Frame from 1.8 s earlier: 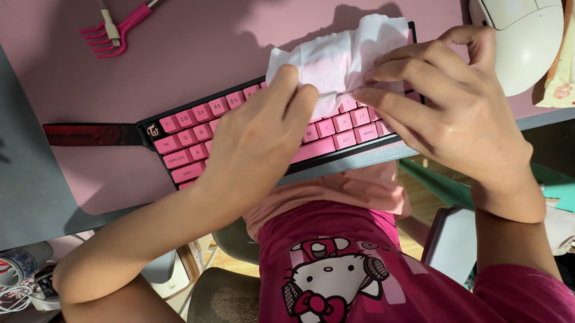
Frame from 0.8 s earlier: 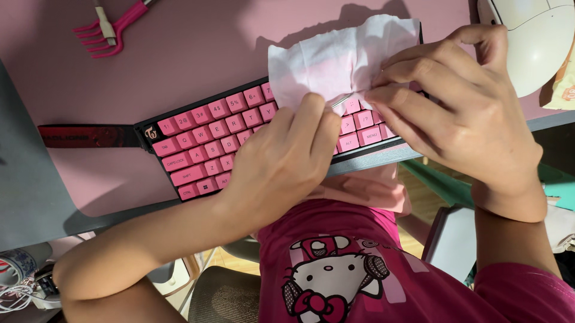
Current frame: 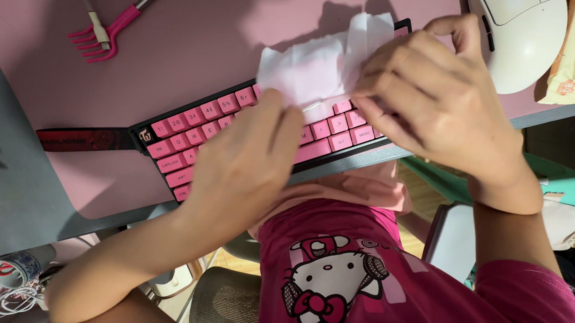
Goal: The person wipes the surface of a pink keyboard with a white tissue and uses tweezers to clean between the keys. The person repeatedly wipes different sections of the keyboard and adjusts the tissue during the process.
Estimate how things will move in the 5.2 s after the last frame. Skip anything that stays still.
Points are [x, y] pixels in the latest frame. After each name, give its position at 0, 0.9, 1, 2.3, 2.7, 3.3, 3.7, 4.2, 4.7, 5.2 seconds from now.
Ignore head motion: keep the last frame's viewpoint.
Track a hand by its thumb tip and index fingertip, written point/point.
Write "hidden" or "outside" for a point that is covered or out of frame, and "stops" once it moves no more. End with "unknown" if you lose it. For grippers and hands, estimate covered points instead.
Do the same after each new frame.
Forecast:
white tissue: [325, 68] [363, 27] [353, 23] [312, 68] [304, 69] [296, 67] [305, 67] [305, 60] [298, 82] [292, 73]
metal tweezers: [306, 108] [250, 41] [244, 40] [305, 102] [300, 105] [293, 97] [291, 99] [320, 97] [272, 102] [290, 107]
left hand: [284, 147]/[287, 117] [292, 46]/[271, 36] [287, 47]/[268, 26] [273, 127]/[287, 107] [280, 131]/[286, 113] [273, 123]/[277, 100] [270, 114]/[272, 104] [292, 128]/[297, 109] [258, 118]/[254, 110] [269, 122]/[273, 114]
right hand: [359, 96]/[377, 89] [413, 12]/[411, 7] [409, 22]/[407, 18] [356, 114]/[350, 100] [353, 113]/[352, 98] [346, 79]/[353, 75] [356, 77]/[360, 69] [361, 95]/[361, 83] [366, 79]/[373, 76] [356, 90]/[363, 88]

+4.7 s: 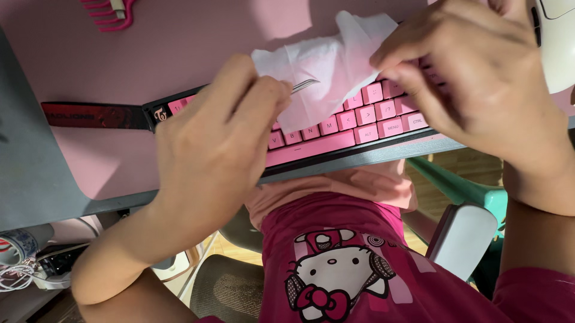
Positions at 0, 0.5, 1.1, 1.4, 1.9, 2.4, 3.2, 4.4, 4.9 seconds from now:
white tissue: [325, 68] [317, 59] [307, 61] [303, 64] [293, 71] [300, 68] [291, 63] [286, 64] [286, 66]
metal tweezers: [296, 87] [312, 95] [304, 97] [292, 101] [266, 89] [291, 97] [284, 96] [280, 98] [277, 101]
left hand: [280, 104]/[278, 94] [288, 110]/[294, 102] [280, 118]/[288, 96] [263, 122]/[272, 107] [257, 98]/[250, 94] [264, 106]/[275, 96] [257, 109]/[267, 97] [254, 111]/[258, 106] [250, 117]/[261, 104]
right hand: [396, 70]/[404, 68] [381, 83]/[389, 80] [371, 96]/[370, 84] [359, 108]/[349, 94] [367, 60]/[366, 54] [363, 83]/[366, 74] [354, 85]/[354, 76] [338, 80]/[344, 78] [342, 88]/[347, 83]

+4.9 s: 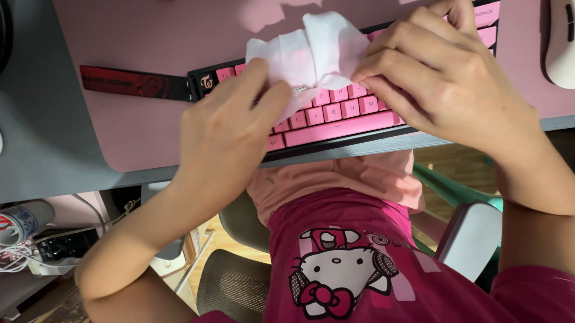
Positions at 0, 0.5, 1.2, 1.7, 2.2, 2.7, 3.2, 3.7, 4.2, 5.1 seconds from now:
white tissue: [308, 56] [298, 49] [307, 59] [301, 62] [306, 61] [282, 68] [291, 60] [305, 28] [291, 55] [281, 63]
metal tweezers: [296, 91] [294, 90] [290, 89] [284, 92] [296, 93] [261, 100] [253, 99] [204, 46] [241, 102] [251, 102]
left hand: [268, 106]/[280, 93] [249, 89]/[254, 87] [263, 100]/[270, 92] [267, 98]/[268, 93] [265, 110]/[281, 99] [241, 111]/[243, 104] [268, 100]/[251, 92] [235, 52]/[223, 46] [245, 106]/[243, 90] [245, 108]/[234, 110]
right hand: [363, 81]/[369, 76] [372, 56]/[376, 55] [368, 80]/[371, 77] [355, 85]/[365, 79] [353, 97]/[356, 82] [338, 89]/[348, 81] [362, 32]/[359, 43] [390, 18]/[389, 13] [359, 78]/[358, 70] [319, 113]/[287, 97]

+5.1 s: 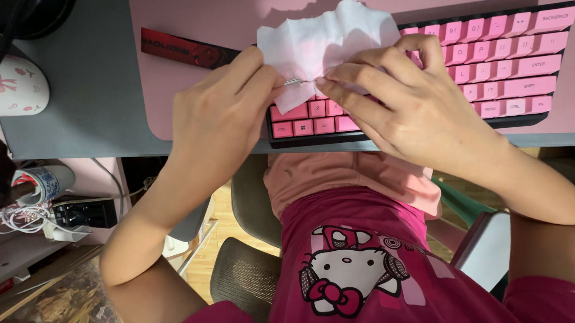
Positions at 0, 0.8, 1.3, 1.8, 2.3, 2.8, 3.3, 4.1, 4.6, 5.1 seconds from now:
white tissue: [323, 47] [314, 48] [308, 51] [303, 53] [318, 52] [335, 19] [324, 50] [313, 52] [303, 47] [317, 49]
metal tweezers: [287, 83] [280, 83] [271, 84] [228, 79] [249, 70] [248, 22] [246, 62] [266, 81] [250, 55] [274, 74]
left hand: [280, 88]/[270, 88] [265, 91]/[260, 86] [265, 86]/[255, 81] [223, 89]/[213, 85] [273, 72]/[256, 80] [263, 25]/[257, 60] [259, 70]/[245, 63] [259, 86]/[242, 89] [241, 60]/[226, 58] [263, 77]/[246, 73]
right hand: [352, 102]/[324, 82] [342, 106]/[319, 85] [341, 107]/[313, 86] [346, 100]/[319, 84] [375, 64]/[373, 59] [408, 9]/[403, 5] [371, 71]/[361, 72] [366, 78]/[358, 77] [376, 48]/[364, 50] [393, 55]/[378, 57]

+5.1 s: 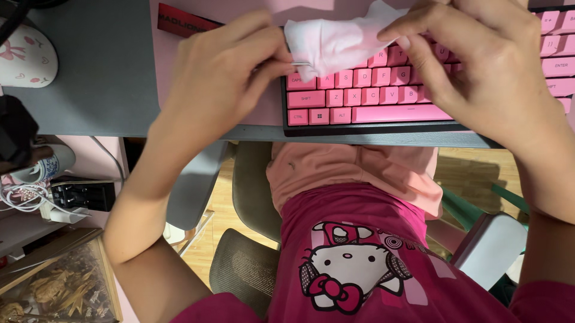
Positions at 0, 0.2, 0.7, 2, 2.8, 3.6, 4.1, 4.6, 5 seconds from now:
white tissue: [341, 41] [344, 40] [353, 41] [385, 24] hidden [535, 31] [519, 32] [496, 37] [493, 40]
metal tweezers: [296, 64] [306, 62] [306, 65] [353, 56] hidden [497, 47] [516, 55] [498, 65] [486, 52]
left hand: [284, 66]/[268, 60] [297, 62]/[279, 58] [294, 69]/[286, 61] [384, 71]/[364, 22] [439, 8]/[437, 5] [488, 58]/[490, 32] [505, 61]/[505, 44] [456, 66]/[470, 53] [463, 59]/[462, 48]
right hand: [417, 53]/[403, 53] [422, 52]/[405, 51] [424, 58]/[408, 57] [461, 39]/[454, 29] [507, 69]/[507, 50] outside [546, 60]/[569, 50] [534, 56]/[566, 29] [530, 59]/[554, 31]

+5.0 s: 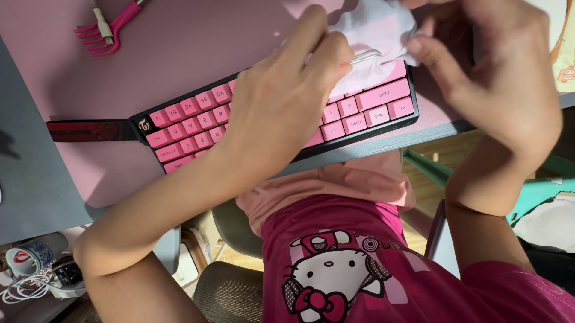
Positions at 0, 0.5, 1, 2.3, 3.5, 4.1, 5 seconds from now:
white tissue: [368, 40] [388, 41] [392, 41] [337, 48] [265, 79] [225, 95] [214, 99]
metal tweezers: [358, 58] [378, 62] [375, 61] [322, 81] [249, 110] [213, 126] [200, 131]
left hand: [343, 68]/[334, 62] [364, 72]/[357, 58] [353, 73]/[345, 62] [295, 91]/[297, 88] [233, 120]/[233, 118] [206, 136]/[200, 136] [183, 141]/[184, 141]
right hand: [416, 43]/[423, 15] [446, 39]/[459, 14] [448, 37]/[456, 17] [417, 57]/[422, 27] [345, 87]/[349, 64] [353, 84]/[349, 69] [262, 114]/[251, 109]

